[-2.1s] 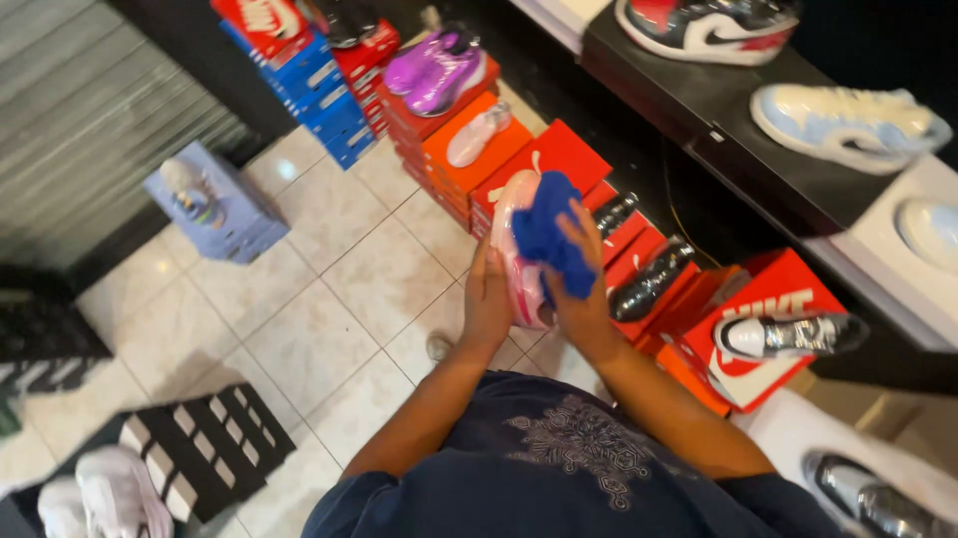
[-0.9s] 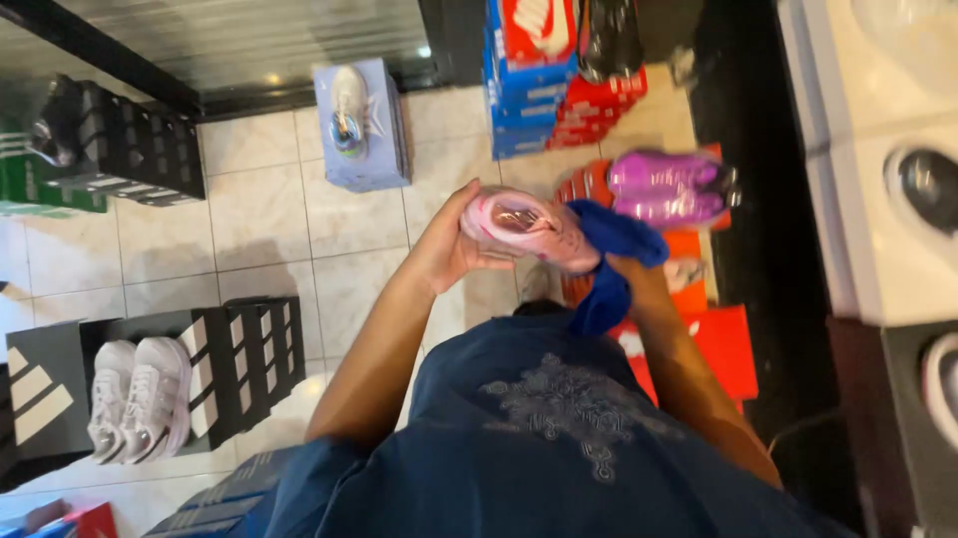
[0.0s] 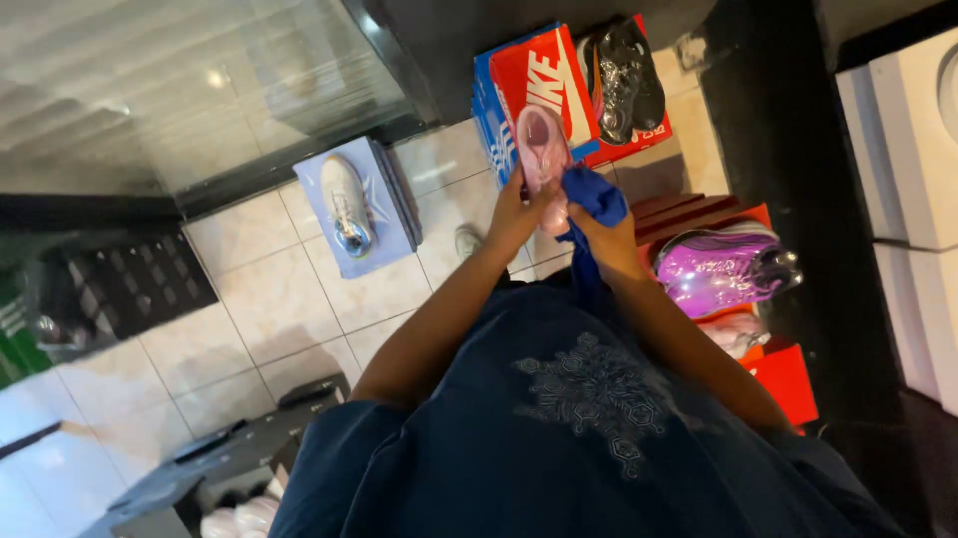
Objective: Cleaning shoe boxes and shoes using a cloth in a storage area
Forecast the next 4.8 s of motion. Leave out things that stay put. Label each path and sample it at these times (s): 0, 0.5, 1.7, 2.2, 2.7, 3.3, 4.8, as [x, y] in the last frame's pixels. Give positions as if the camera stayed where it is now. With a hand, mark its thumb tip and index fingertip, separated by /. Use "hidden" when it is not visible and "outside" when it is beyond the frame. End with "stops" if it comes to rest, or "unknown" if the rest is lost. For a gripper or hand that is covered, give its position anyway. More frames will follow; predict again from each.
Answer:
blue cloth: [591, 209] [576, 153] [431, 367] outside outside outside outside
pink sneaker with bright pink swoosh: [543, 161] [542, 78] [522, 220] hidden hidden hidden hidden
left hand: [561, 181]/[530, 151] [560, 119]/[524, 98] [425, 397]/[406, 387] outside outside outside outside
right hand: [565, 205]/[584, 188] [554, 158]/[572, 139] [432, 375]/[405, 368] outside outside outside outside

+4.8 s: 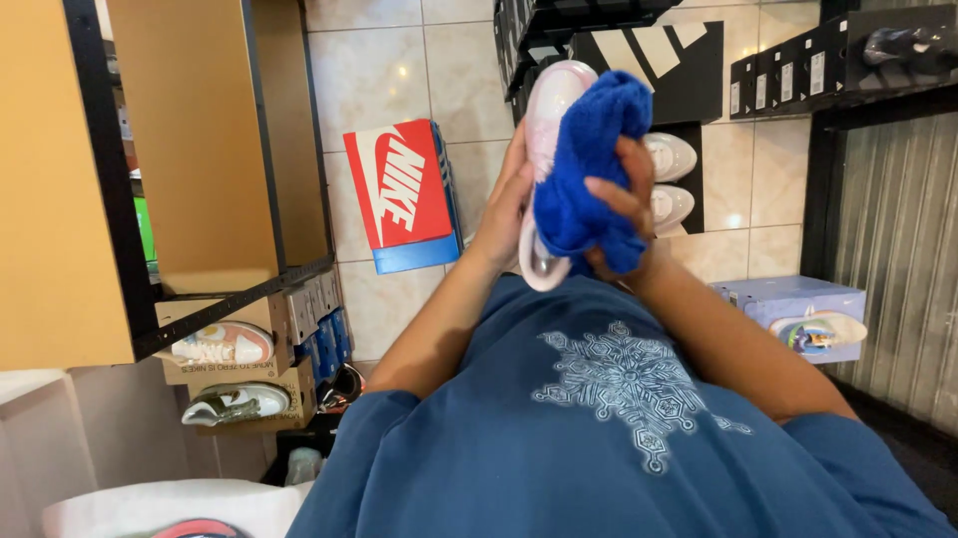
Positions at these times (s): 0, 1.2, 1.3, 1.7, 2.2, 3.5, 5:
blue cloth: [591, 172] [615, 201] [699, 208] [746, 267] [661, 514] outside outside
pale pink sneaker with dark swoosh: [551, 157] [554, 167] [606, 192] [687, 301] [657, 459] outside outside
left hand: [531, 169]/[528, 120] [545, 227]/[533, 174] [584, 244]/[476, 217] [696, 325]/[636, 275] [618, 486]/[591, 452] outside outside
right hand: [576, 248]/[584, 174] [601, 230]/[617, 171] [691, 213]/[679, 169] [760, 284]/[723, 232] outside/[653, 535] outside outside

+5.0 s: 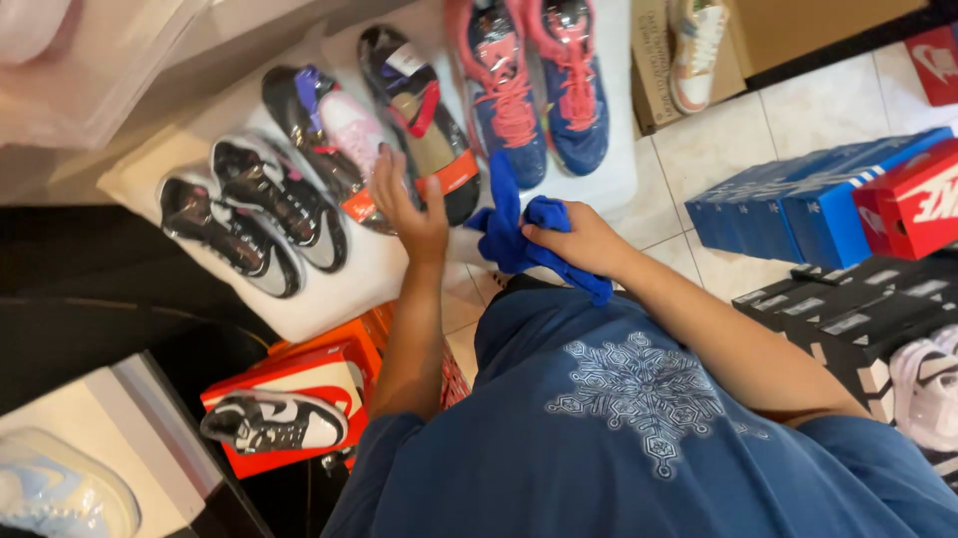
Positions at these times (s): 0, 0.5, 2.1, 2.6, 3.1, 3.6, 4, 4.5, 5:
blue cloth: [527, 236] [855, 278] [947, 200] [957, 201] outside outside [949, 222] [957, 226] [920, 237]
left hand: [439, 176]/[402, 152] [823, 247]/[818, 204] [933, 171]/[933, 155] [913, 178]/[901, 175] [934, 162]/[944, 147] [957, 160]/[956, 146] outside/[947, 161] [952, 165]/[957, 146] [957, 159]/[957, 143]
right hand: [521, 234]/[528, 230] [890, 316]/[893, 240] [927, 196]/[955, 176] unknown

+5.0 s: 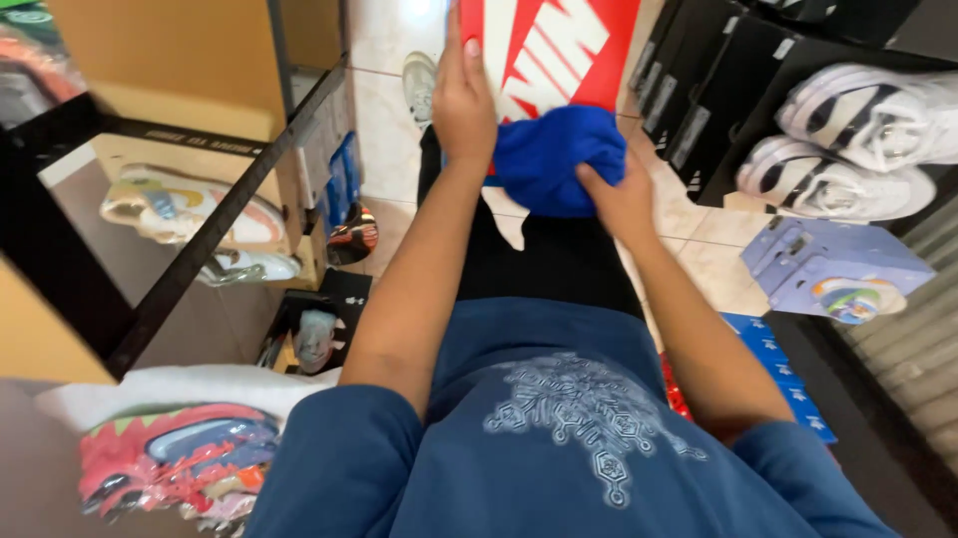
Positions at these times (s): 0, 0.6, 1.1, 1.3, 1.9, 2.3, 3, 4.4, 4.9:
blue cloth: [557, 158] [454, 92] outside [449, 139] [422, 106] [416, 112] outside [511, 215] [373, 144]
red Nike shoe box: [551, 57] [551, 57] [537, 36] [531, 32] [521, 42] [520, 62] [671, 35] [668, 87] [539, 107]
left hand: [472, 50]/[451, 11] [473, 126]/[459, 97] [459, 18]/outside [454, 152]/[440, 127] [427, 125]/[418, 103] [413, 91]/[434, 69] [775, 40]/outside [490, 243]/[508, 220] [470, 111]/[441, 25]
right hand: [586, 171]/[599, 151] [571, 118]/[599, 76] [554, 77]/outside [556, 74]/[643, 1] [527, 78]/[639, 5] [532, 92]/outside [728, 159]/[787, 40] [612, 172]/[704, 60] [571, 141]/[633, 101]

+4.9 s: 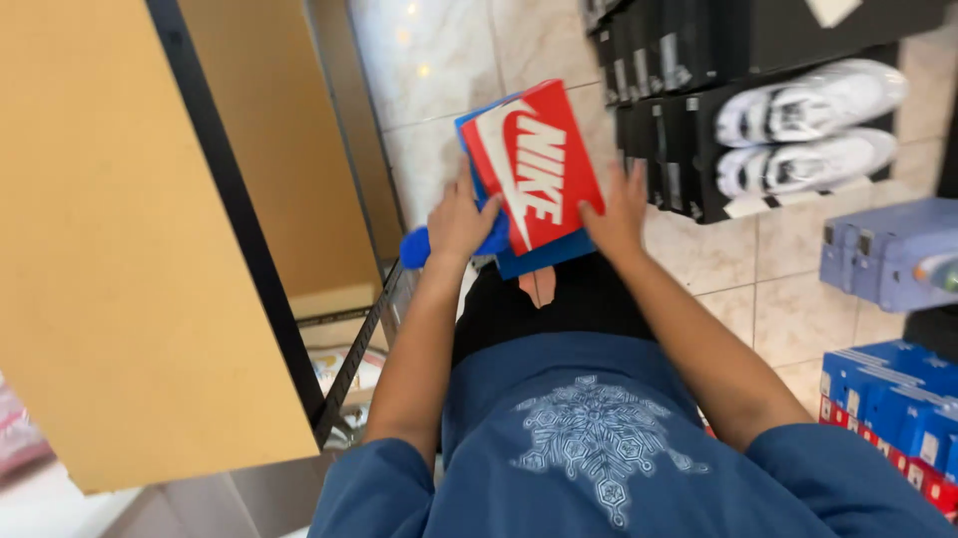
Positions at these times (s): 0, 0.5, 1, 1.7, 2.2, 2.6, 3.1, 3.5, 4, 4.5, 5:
blue cloth: [449, 242] [468, 202] [491, 257] [558, 487] outside outside outside outside outside outside outside
red Nike shoe box: [531, 164] [527, 174] [542, 208] [512, 336] outside outside outside outside outside outside outside
left hand: [500, 200]/[470, 165] [491, 155]/[466, 125] [475, 208]/[467, 194] [512, 499]/[466, 483] outside outside outside outside outside outside outside
right hand: [577, 207]/[605, 166] [571, 213]/[605, 204] [604, 244]/[626, 218] [605, 339]/[574, 312] outside outside outside outside outside outside outside

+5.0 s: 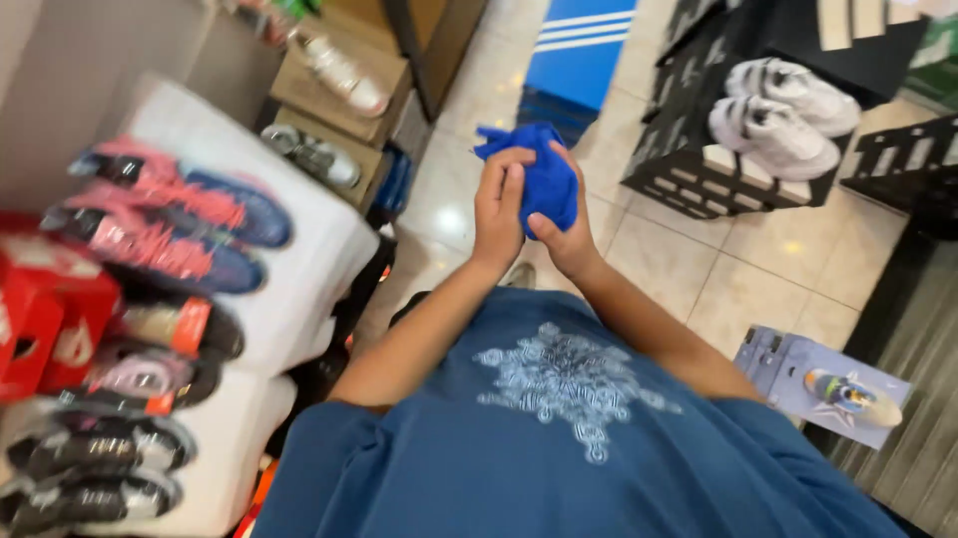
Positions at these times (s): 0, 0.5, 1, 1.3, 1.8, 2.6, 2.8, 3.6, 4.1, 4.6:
blue cloth: [542, 179] [651, 134] [629, 29] [616, 5] outside [616, 66] [599, 122] [570, 62] [537, 28] [531, 45]
left hand: [516, 168]/[532, 159] [562, 103]/[564, 96] [558, 26]/[548, 16] [555, 14]/[543, 11] [559, 9]/[545, 14] [556, 16]/[544, 19] [555, 16]/[544, 19] [577, 30]/[573, 14] [543, 4]/[533, 32] [539, 29]/[530, 50]
right hand: [532, 220]/[564, 144] [647, 128]/[681, 109] [599, 49]/[637, 20] [577, 24]/outside outside [614, 57]/[630, 60] [602, 108]/[603, 116] [589, 98]/[571, 99] [588, 24]/[632, 21] [592, 12]/[632, 15]

